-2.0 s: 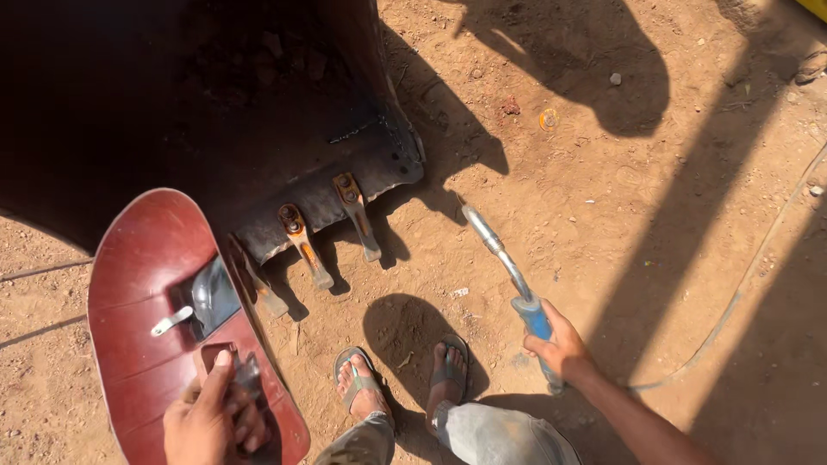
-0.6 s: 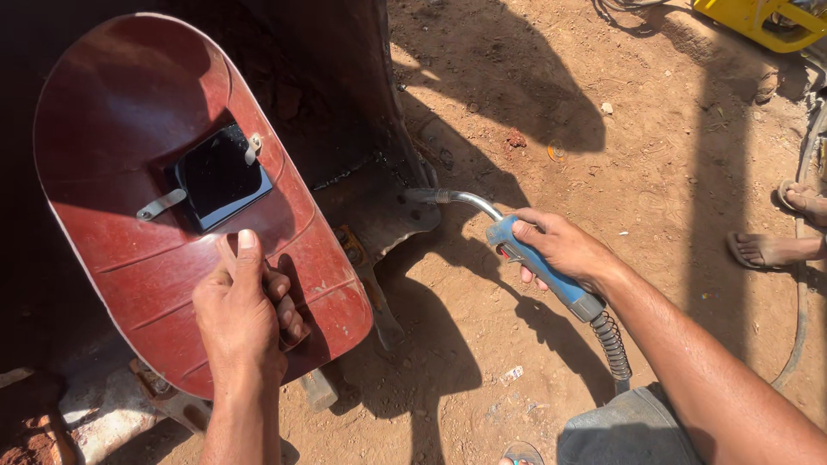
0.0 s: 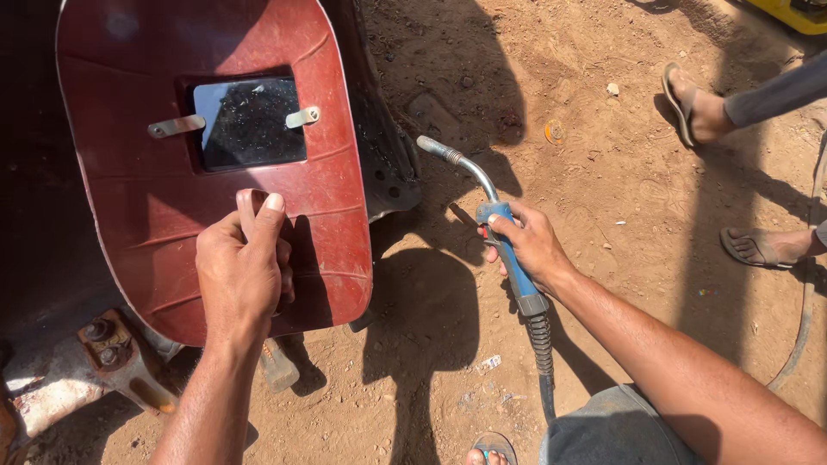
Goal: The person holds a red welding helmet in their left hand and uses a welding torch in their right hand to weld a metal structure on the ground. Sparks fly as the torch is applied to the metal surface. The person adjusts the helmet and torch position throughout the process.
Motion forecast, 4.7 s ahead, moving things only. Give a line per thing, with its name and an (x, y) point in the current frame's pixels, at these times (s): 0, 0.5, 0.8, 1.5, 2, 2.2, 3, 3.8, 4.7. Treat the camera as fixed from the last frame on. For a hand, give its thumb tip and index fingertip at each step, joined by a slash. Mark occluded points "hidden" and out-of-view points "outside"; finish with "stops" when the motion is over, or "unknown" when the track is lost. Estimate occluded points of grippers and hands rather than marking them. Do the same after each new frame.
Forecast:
red handheld welding shield: (226, 155) (286, 155) (374, 165) (403, 180) (343, 145) (229, 135) (309, 142) (413, 174) (412, 176)
blue-handled welding torch: (496, 217) (498, 214) (505, 214) (513, 256) (507, 206) (499, 220) (481, 218) (505, 267) (504, 267)
left hand: (275, 198)/(287, 242) (322, 202)/(326, 240) (384, 215)/(378, 244) (408, 226)/(396, 256) (362, 197)/(361, 231) (287, 175)/(302, 207) (337, 195)/(337, 235) (409, 228)/(398, 251) (408, 229)/(398, 247)
right hand: (492, 223)/(486, 215) (493, 221)/(488, 216) (494, 223)/(493, 222) (494, 228)/(492, 232) (494, 212)/(495, 207) (487, 227)/(480, 232) (481, 219)/(484, 236) (482, 239)/(483, 253) (483, 239)/(484, 258)

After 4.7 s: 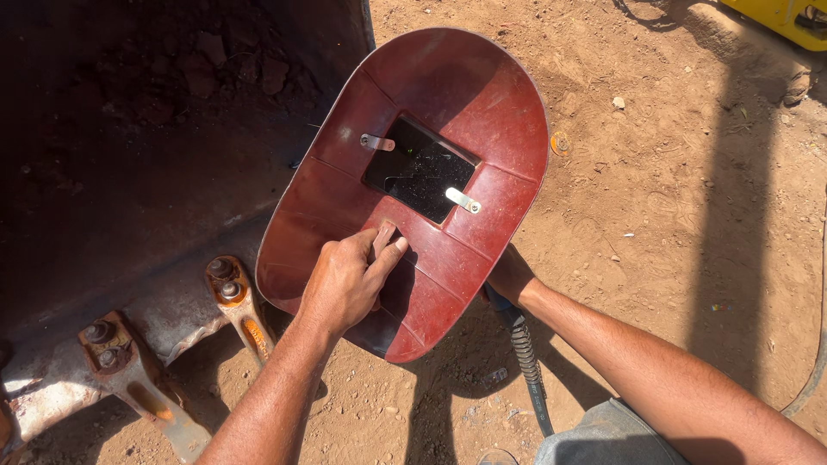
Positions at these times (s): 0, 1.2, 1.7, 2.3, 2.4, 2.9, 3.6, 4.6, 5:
red handheld welding shield: (404, 190) (403, 187) (356, 161) (274, 148) (282, 149) (332, 159) (404, 197) (439, 217) (435, 215)
blue-handled welding torch: (488, 278) (487, 276) (472, 234) (473, 244) (474, 241) (471, 238) hidden (524, 301) (524, 299)
left hand: (402, 241)/(390, 260) (401, 239)/(389, 261) (365, 216)/(359, 248) (315, 196)/(324, 231) (320, 198)/(327, 232) (353, 213)/(349, 250) (403, 247)/(383, 257) (413, 261)/(396, 267) (423, 255)/(407, 256)
right hand: (468, 251)/(469, 270) (466, 247)/(470, 271) (472, 241)/(475, 247) (471, 257)/(494, 243) (472, 254)/(494, 242) (471, 251)/(493, 238) (464, 265)/(466, 253) (455, 257)/(456, 239) (456, 252)/(454, 234)

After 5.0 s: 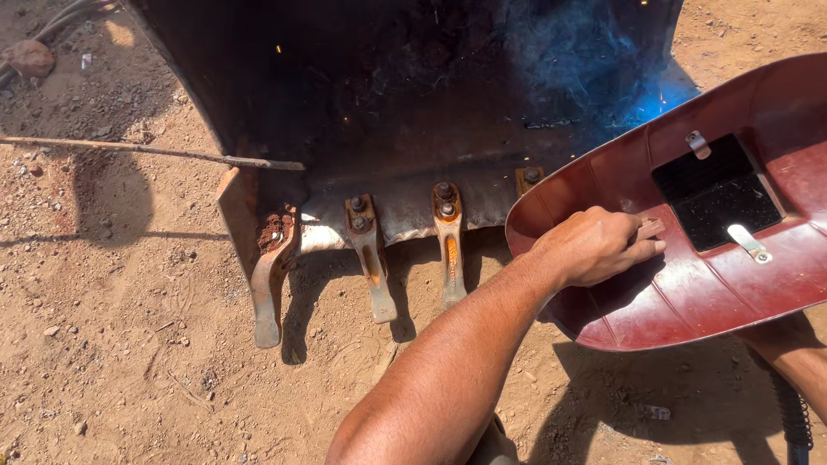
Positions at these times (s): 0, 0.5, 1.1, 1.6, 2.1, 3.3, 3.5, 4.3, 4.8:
red handheld welding shield: (698, 209) outside outside (577, 93) (527, 77) (653, 176) stops
blue-handled welding torch: (762, 359) (738, 196) (819, 215) (722, 265) (703, 255) (694, 284) hidden hidden hidden
left hand: (662, 245)/(634, 243) (821, 290)/(791, 286) outside (605, 124)/(598, 158) (555, 114)/(551, 152) (631, 220)/(602, 225) stops
right hand: (687, 267)/(691, 248) (725, 273)/(728, 252) (776, 287)/(776, 264) (733, 295)/(751, 263) (707, 286)/(741, 262) (690, 288)/(696, 278) (686, 288)/(690, 277) stops

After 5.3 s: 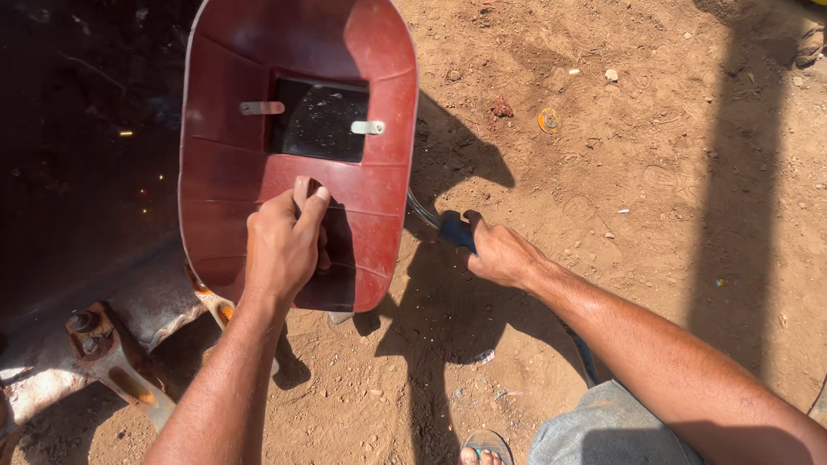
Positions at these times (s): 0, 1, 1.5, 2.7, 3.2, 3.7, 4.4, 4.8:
red handheld welding shield: (301, 142) (364, 173) (387, 188) (390, 189) (263, 131) (260, 134) (394, 188) (381, 192)
left hand: (323, 191)/(324, 221) (365, 220)/(353, 231) (383, 234)/(361, 248) (385, 233)/(364, 246) (306, 179)/(314, 210) (298, 177)/(311, 209) (371, 240)/(358, 241) (367, 242)/(356, 239)
right hand: (470, 252)/(476, 217) (463, 250)/(472, 229) (461, 253)/(460, 237) (463, 252)/(459, 239) (471, 255)/(480, 224) (467, 253)/(480, 224) (458, 253)/(460, 233) (459, 251)/(449, 236)

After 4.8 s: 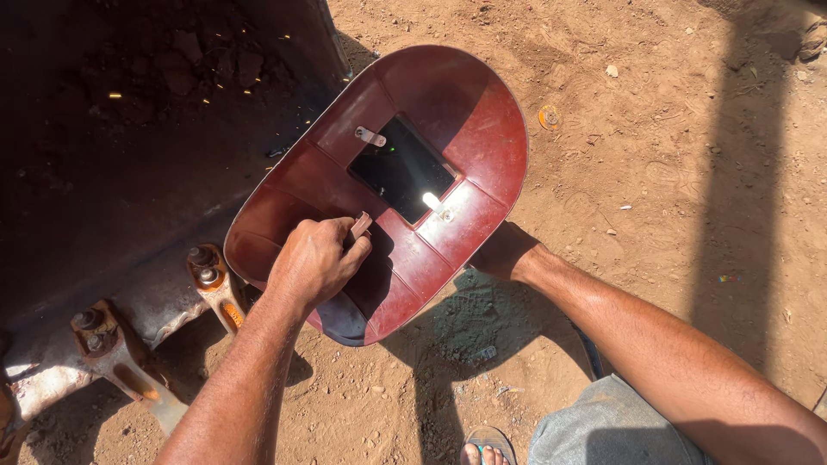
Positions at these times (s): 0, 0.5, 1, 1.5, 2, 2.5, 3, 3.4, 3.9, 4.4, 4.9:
red handheld welding shield: (380, 190) (380, 191) (379, 188) (357, 170) (246, 135) (297, 147) (375, 190) (376, 194) (374, 192) (283, 127) (239, 141)
blue-handled welding torch: hidden hidden hidden (463, 229) (461, 231) (456, 228) (469, 249) (470, 248) (469, 248) (458, 229) (458, 231)
left hand: (367, 240)/(356, 238) (365, 239)/(356, 238) (365, 237)/(356, 240) (350, 219)/(342, 234) (286, 186)/(299, 215) (317, 198)/(320, 229) (364, 235)/(354, 245) (366, 236)/(355, 244) (364, 235)/(355, 245) (314, 179)/(302, 198) (272, 172)/(280, 207)
right hand: (460, 247)/(449, 233) (459, 247)/(449, 232) (456, 247)/(446, 229) (464, 248)/(476, 228) (470, 251)/(482, 224) (469, 248)/(484, 227) (460, 250)/(465, 236) (462, 249)/(461, 239) (460, 251)/(463, 241) (471, 250)/(484, 226) (472, 252)/(484, 224)

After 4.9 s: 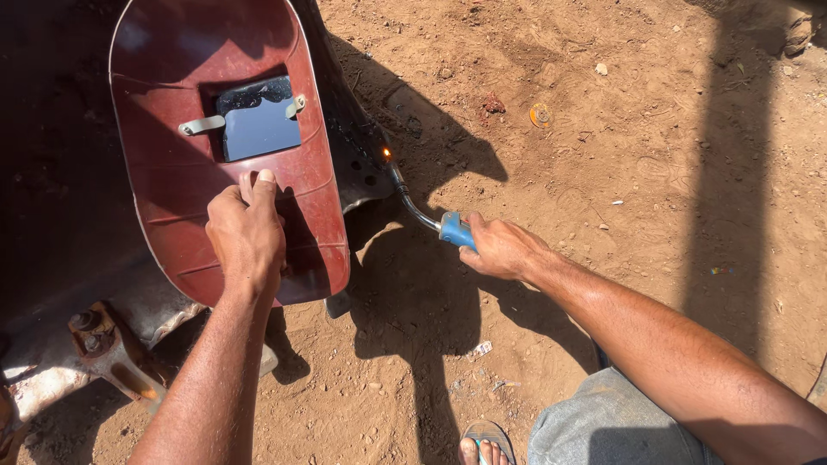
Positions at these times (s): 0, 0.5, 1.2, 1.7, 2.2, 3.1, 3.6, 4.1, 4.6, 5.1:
red handheld welding shield: (233, 142) (311, 158) (366, 195) (367, 197) (334, 169) (302, 156) (367, 196) (365, 200) (360, 196) (243, 133)
blue-handled welding torch: (454, 230) (452, 225) (463, 248) (464, 251) (454, 225) (454, 226) (464, 246) (466, 246) (465, 239) (466, 230)
left hand: (266, 173)/(275, 208) (319, 193)/(308, 206) (359, 223)/(338, 236) (360, 225)/(337, 236) (334, 203)/(317, 217) (311, 190)/(298, 214) (358, 223)/(337, 236) (359, 225)/(337, 240) (355, 221)/(334, 234) (275, 169)/(279, 211)
right hand: (468, 251)/(480, 223) (472, 250)/(484, 236) (459, 247)/(459, 235) (457, 245)/(453, 233) (462, 246)/(477, 221) (467, 247)/(480, 227) (462, 247)/(465, 240) (462, 246)/(462, 237) (464, 246)/(472, 234) (478, 246)/(487, 224)

